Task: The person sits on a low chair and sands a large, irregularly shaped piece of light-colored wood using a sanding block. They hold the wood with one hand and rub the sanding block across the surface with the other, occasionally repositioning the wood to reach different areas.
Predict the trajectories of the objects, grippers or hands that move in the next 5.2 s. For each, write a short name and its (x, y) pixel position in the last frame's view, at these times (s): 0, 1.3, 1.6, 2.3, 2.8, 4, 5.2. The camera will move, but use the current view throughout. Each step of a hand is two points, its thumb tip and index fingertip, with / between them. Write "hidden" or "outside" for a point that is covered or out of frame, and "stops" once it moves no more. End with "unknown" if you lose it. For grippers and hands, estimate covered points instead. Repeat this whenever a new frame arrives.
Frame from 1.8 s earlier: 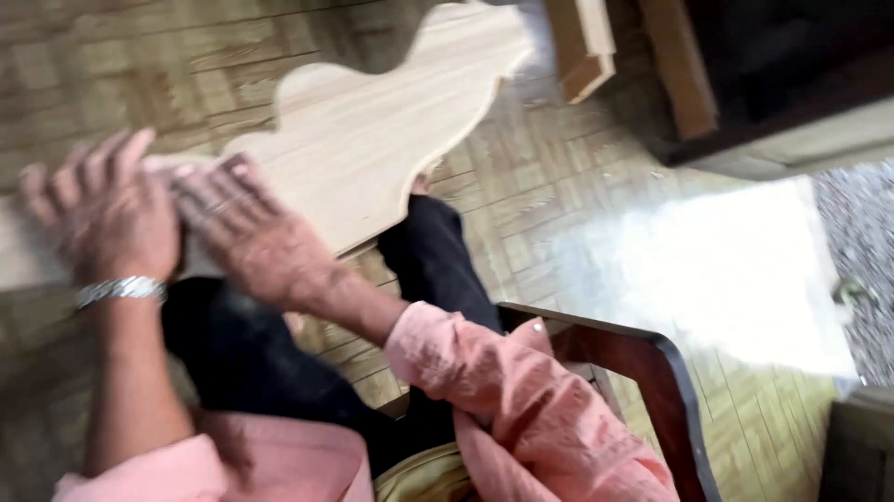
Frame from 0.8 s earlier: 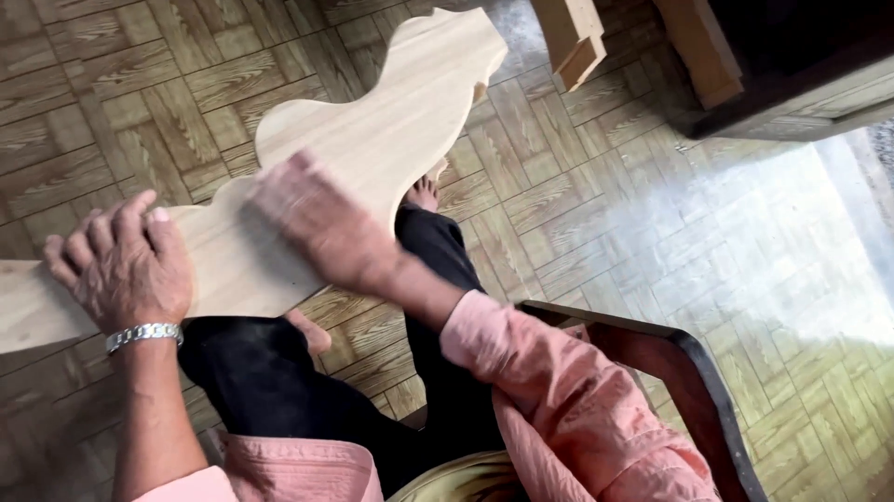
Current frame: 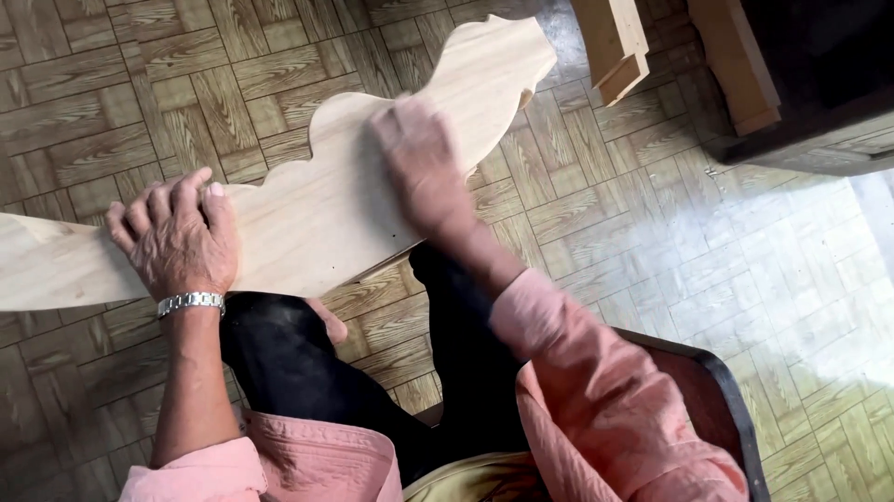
large carved light wood piece: (319, 209) (329, 199) (326, 209) (320, 208) (314, 214) (298, 211) (331, 201)
left hand: (213, 192)/(208, 177) (109, 265)/(47, 238) (203, 221)/(131, 192) (172, 257)/(139, 216) (22, 257)/outside (141, 261)/(84, 232) (399, 182)/(380, 135)
right hand: (414, 170)/(376, 124) (253, 244)/(233, 188) (406, 122)/(393, 90) (250, 262)/(220, 206) (193, 308)/(143, 258) (216, 311)/(182, 250) (431, 124)/(439, 67)

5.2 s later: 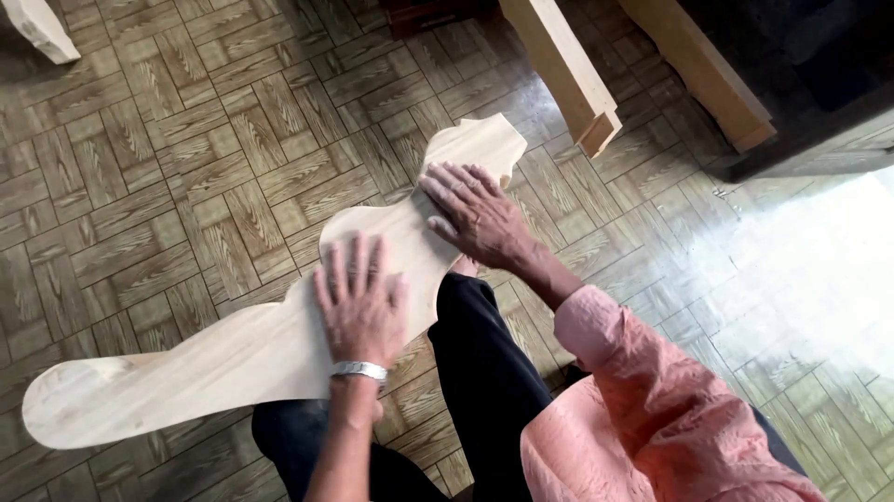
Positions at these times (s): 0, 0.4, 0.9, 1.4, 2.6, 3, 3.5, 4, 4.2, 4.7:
large carved light wood piece: (342, 307) (347, 306) (349, 302) (346, 306) (327, 321) (324, 321) (309, 329) (310, 330) (304, 336) (324, 319)
maroon sandpaper square: hidden hidden hidden hidden (198, 376) (178, 388) (244, 371) (310, 354) (314, 353) (351, 307)
left hand: (400, 279)/(378, 241) (271, 324)/(236, 289) (164, 366)/(120, 348) (205, 359)/(161, 338) (157, 376)/(124, 350) (90, 374)/(60, 352) outside (215, 347)/(179, 332) (238, 342)/(202, 324) (239, 341)/(209, 318)
right hand: (423, 222)/(422, 173) (432, 193)/(439, 147) (293, 365)/(276, 313) (381, 212)/(368, 173) (191, 433)/(159, 381) (182, 443)/(136, 399) (88, 469)/(36, 410) (311, 422)/(272, 344) (343, 398)/(332, 315) (341, 401)/(310, 344)

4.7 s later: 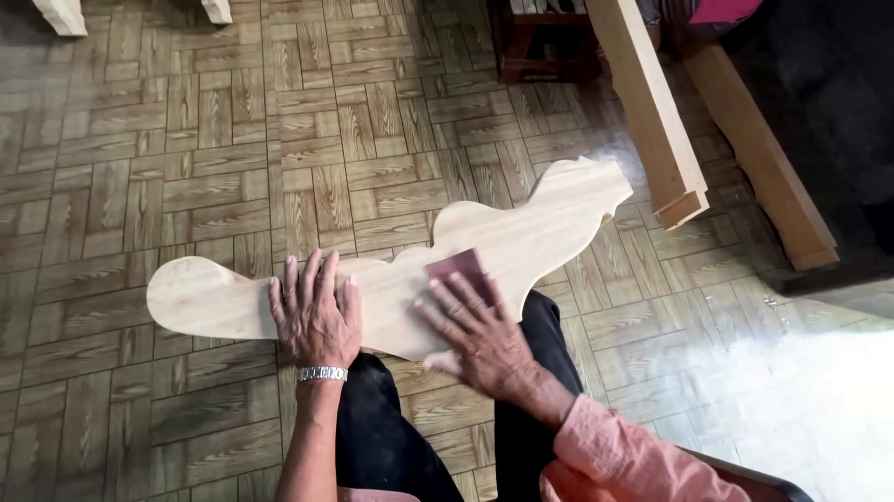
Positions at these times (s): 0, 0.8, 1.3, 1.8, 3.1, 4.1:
maroon sandpaper square: (460, 280) (488, 260) (603, 202) (609, 187) (602, 167) (570, 211)
left hand: (352, 281)/(333, 253) (351, 283)/(337, 254) (349, 283)/(332, 254) (351, 282)/(334, 254) (353, 280)/(336, 254) (496, 317)/(476, 270)
right hand: (424, 362)/(417, 300) (457, 336)/(449, 282) (544, 233)/(558, 194) (551, 217)/(575, 180) (595, 176)/(586, 148) (578, 239)/(568, 204)

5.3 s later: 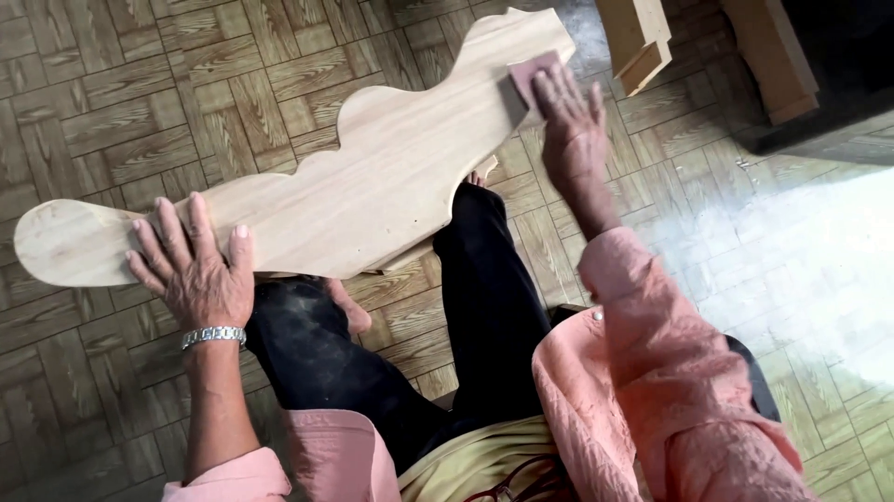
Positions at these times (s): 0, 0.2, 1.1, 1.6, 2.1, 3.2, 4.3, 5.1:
large carved light wood piece: (349, 192) (347, 196) (339, 204) (343, 207) (348, 194) (399, 171) (322, 222) (365, 207)
maroon sandpaper square: (539, 84) (443, 184) (395, 326) (597, 267) (462, 277) (443, 309) (437, 310) (420, 300)
left hand: (242, 232)/(195, 199) (240, 231)/(194, 200) (262, 232)/(206, 201) (525, 196)/(501, 141) (230, 258)/(163, 225) (538, 138)/(591, 90) (103, 218)/(128, 239) (54, 204)/(58, 226)
right hand: (553, 114)/(535, 81) (468, 198)/(443, 173) (431, 331)/(391, 327) (624, 262)/(602, 248) (469, 276)/(438, 289) (451, 310)/(439, 317) (437, 314)/(421, 318) (419, 306)/(410, 307)

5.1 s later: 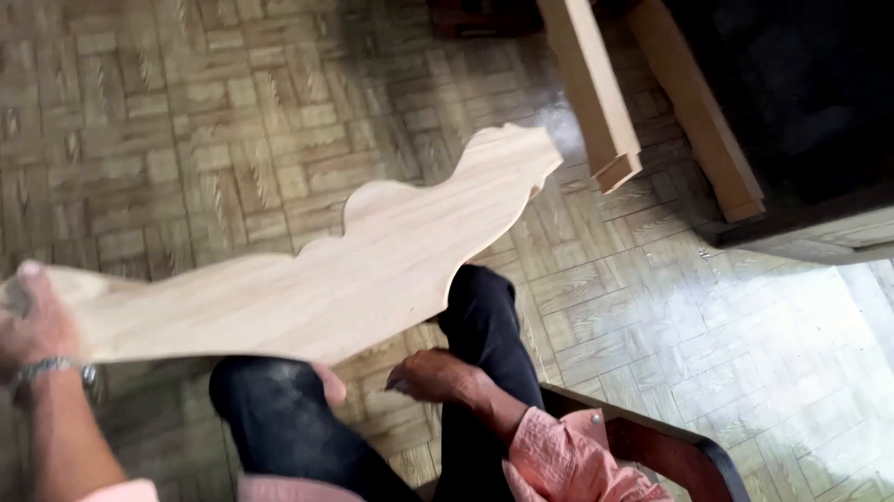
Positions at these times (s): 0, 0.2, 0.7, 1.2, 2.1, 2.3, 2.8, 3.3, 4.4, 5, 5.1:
large carved light wood piece: (349, 279) (354, 274) (346, 275) (326, 281) (356, 265) (355, 267) (338, 253) (375, 220) (301, 254) (277, 267) (274, 266)
maroon sandpaper square: (398, 381) (393, 381) (380, 386) (379, 389) (376, 394) (371, 387) (398, 301) (481, 210) (223, 393) (189, 404) (189, 400)
left hand: (24, 266)/(22, 288) (8, 287)/(3, 291) (163, 317)/(148, 359) (316, 307)/(280, 340) (88, 290)/outside (41, 280)/(6, 292) (28, 275)/(42, 282) (139, 345)/(165, 332) (128, 375)/(208, 335) (122, 378)/(200, 331) (117, 376)/(200, 336)
right hand: (396, 388)/(387, 387) (392, 386)/(386, 387) (375, 391)/(377, 390) (394, 393)/(390, 389) (374, 400)/(370, 398) (375, 394)/(358, 390) (411, 307)/(398, 298) (486, 228)/(472, 220) (239, 432)/(202, 419) (204, 457)/(168, 429) (206, 446)/(170, 423)

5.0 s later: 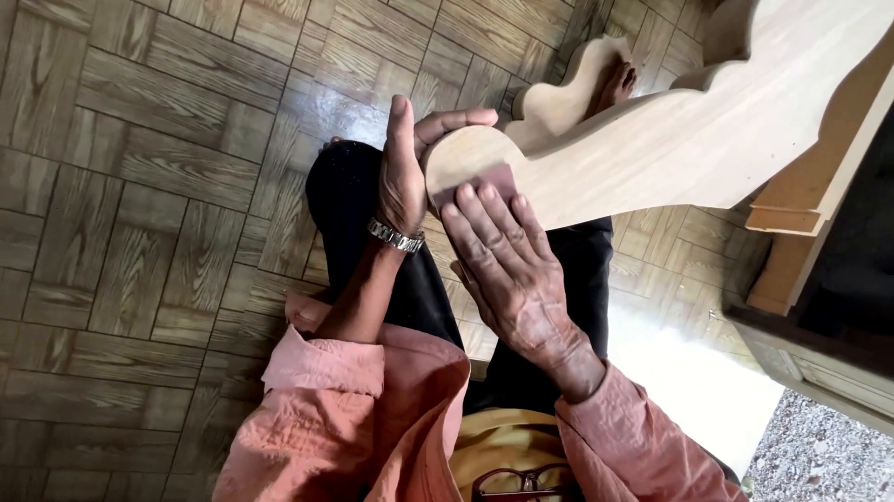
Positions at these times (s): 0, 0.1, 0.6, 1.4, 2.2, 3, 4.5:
large carved light wood piece: (724, 125) (721, 123) (719, 126) (726, 127) (729, 129) (737, 126) (745, 133)
maroon sandpaper square: (475, 192) (471, 185) (482, 176) (503, 180) (458, 172) (468, 175) (466, 130)
left hand: (397, 99)/(486, 107) (391, 93)/(484, 114) (391, 92)/(483, 114) (390, 90)/(482, 108) (368, 85)/(468, 87) (387, 81)/(482, 106) (370, 98)/(385, 48)
right hand: (448, 254)/(444, 204) (448, 243)/(443, 197) (459, 227)/(453, 179) (478, 235)/(472, 185) (441, 235)/(432, 193) (446, 236)/(440, 193) (425, 198)/(434, 145)

